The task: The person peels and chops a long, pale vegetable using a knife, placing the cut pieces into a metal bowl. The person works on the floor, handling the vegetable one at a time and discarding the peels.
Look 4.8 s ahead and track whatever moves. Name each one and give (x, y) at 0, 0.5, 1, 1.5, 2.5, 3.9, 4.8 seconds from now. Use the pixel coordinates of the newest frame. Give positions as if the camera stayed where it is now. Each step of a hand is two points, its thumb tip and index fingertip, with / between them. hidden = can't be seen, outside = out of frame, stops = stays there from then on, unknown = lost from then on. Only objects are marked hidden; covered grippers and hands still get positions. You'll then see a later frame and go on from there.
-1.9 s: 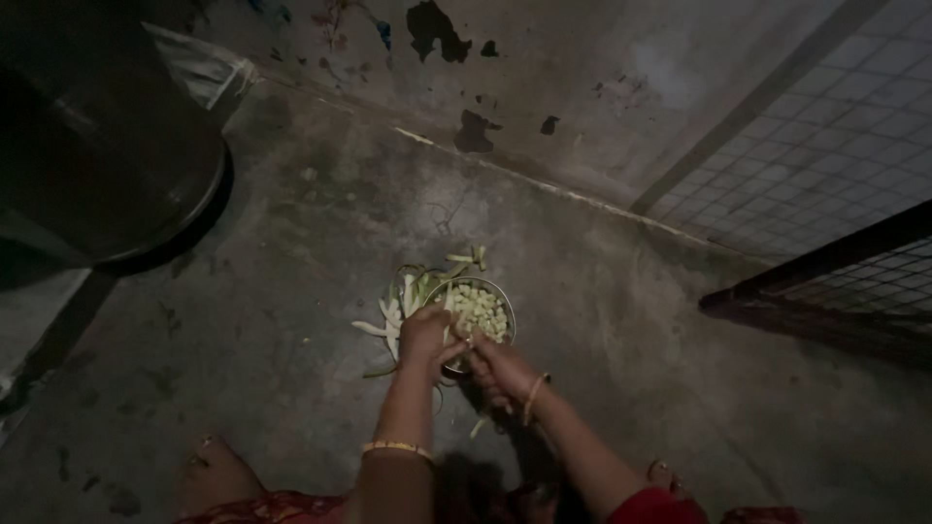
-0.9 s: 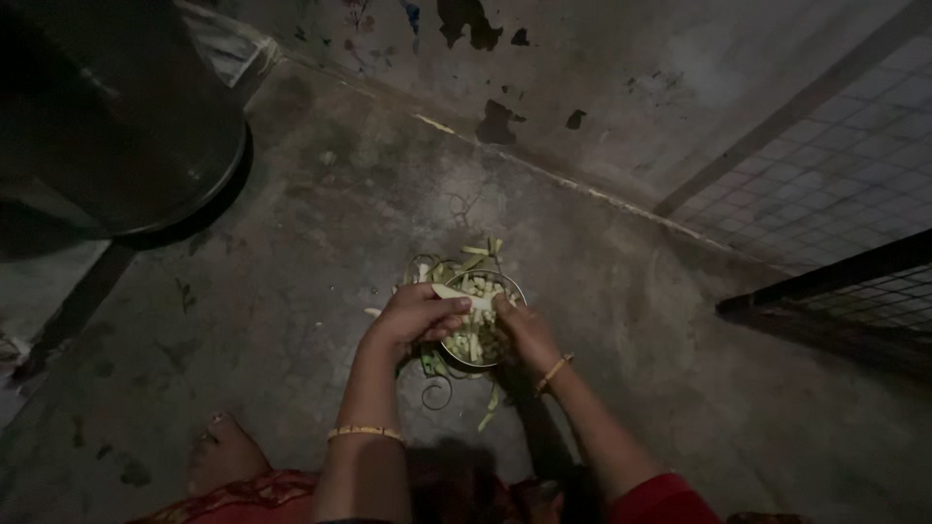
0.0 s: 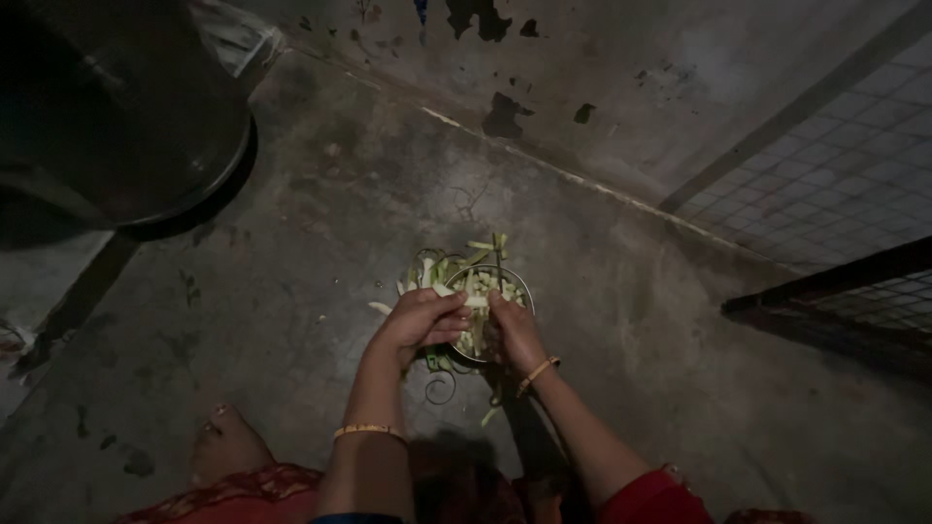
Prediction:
left hand: (462, 293)/(455, 307) (462, 294)/(457, 309) (466, 292)/(463, 305) (466, 295)/(467, 306) (471, 293)/(476, 303) stops
right hand: (497, 290)/(498, 322) (491, 298)/(488, 325) (489, 295)/(489, 324) (488, 300)/(483, 321) (486, 300)/(475, 321) (483, 308)/(477, 325) (483, 304)/(472, 316)

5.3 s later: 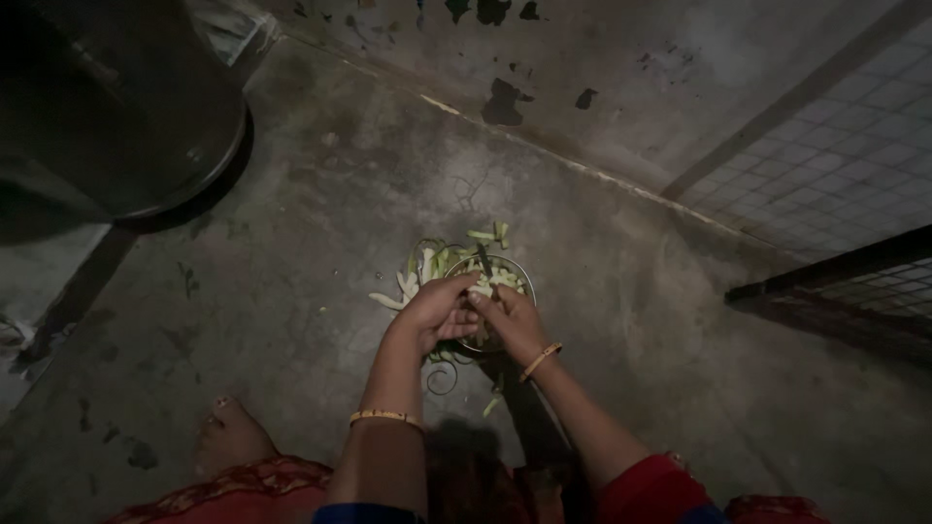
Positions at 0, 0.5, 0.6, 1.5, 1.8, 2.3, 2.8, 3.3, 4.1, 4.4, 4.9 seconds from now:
small kitchen knife: (486, 266) (484, 269) (484, 268) (497, 262) (495, 266) (498, 259) (505, 252) (496, 259) stops
pale peeled vegetable strip: (478, 288) (480, 288) (480, 286) (456, 286) (456, 276) (481, 278) stops
left hand: (477, 273)/(483, 292) (481, 276)/(483, 295) (478, 273)/(482, 296) (450, 272)/(451, 290) (451, 267)/(448, 282) (471, 269)/(475, 285) (495, 268)/(496, 279) (476, 274)/(489, 281) (474, 276)/(487, 288) (477, 274)/(491, 280) (473, 270)/(491, 276)
right hand: (477, 296)/(483, 310) (484, 290)/(471, 297) (484, 290)/(473, 302) (523, 262)/(527, 287) (507, 277)/(535, 299) (489, 290)/(503, 295) (497, 276)/(490, 286) (492, 278)/(481, 288) (487, 281)/(478, 285) (488, 277)/(475, 283) (480, 283)/(481, 287)

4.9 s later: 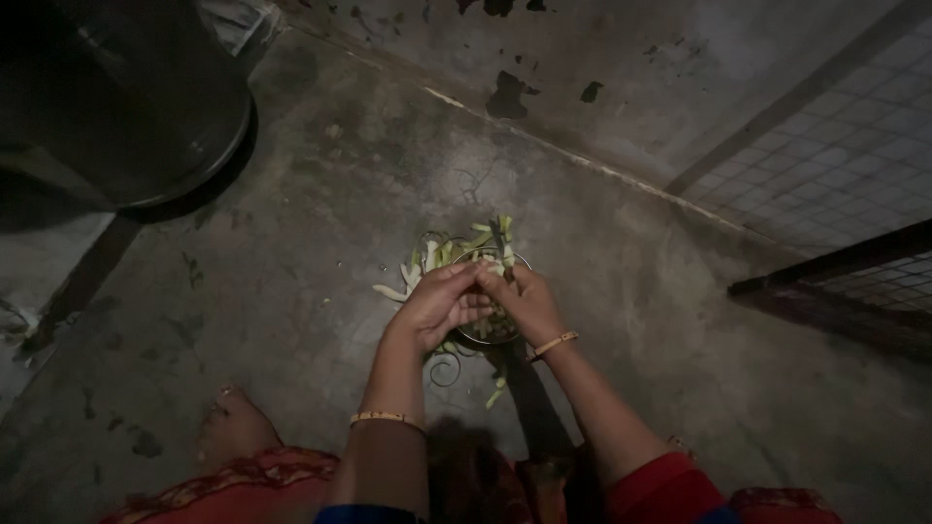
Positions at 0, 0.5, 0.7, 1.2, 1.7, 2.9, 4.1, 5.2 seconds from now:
left hand: (478, 262)/(495, 268) (486, 266)/(500, 274) (487, 266)/(498, 276) (486, 260)/(489, 269) (484, 263)/(491, 270) (486, 264)/(494, 275) (484, 263)/(494, 259) (461, 282)/(467, 281)
right hand: (484, 275)/(485, 279) (491, 274)/(484, 278) (492, 274)/(495, 293) (488, 278)/(500, 289) (493, 275)/(492, 291) (491, 274)/(494, 292) (497, 267)/(482, 275) (521, 259)/(540, 291)

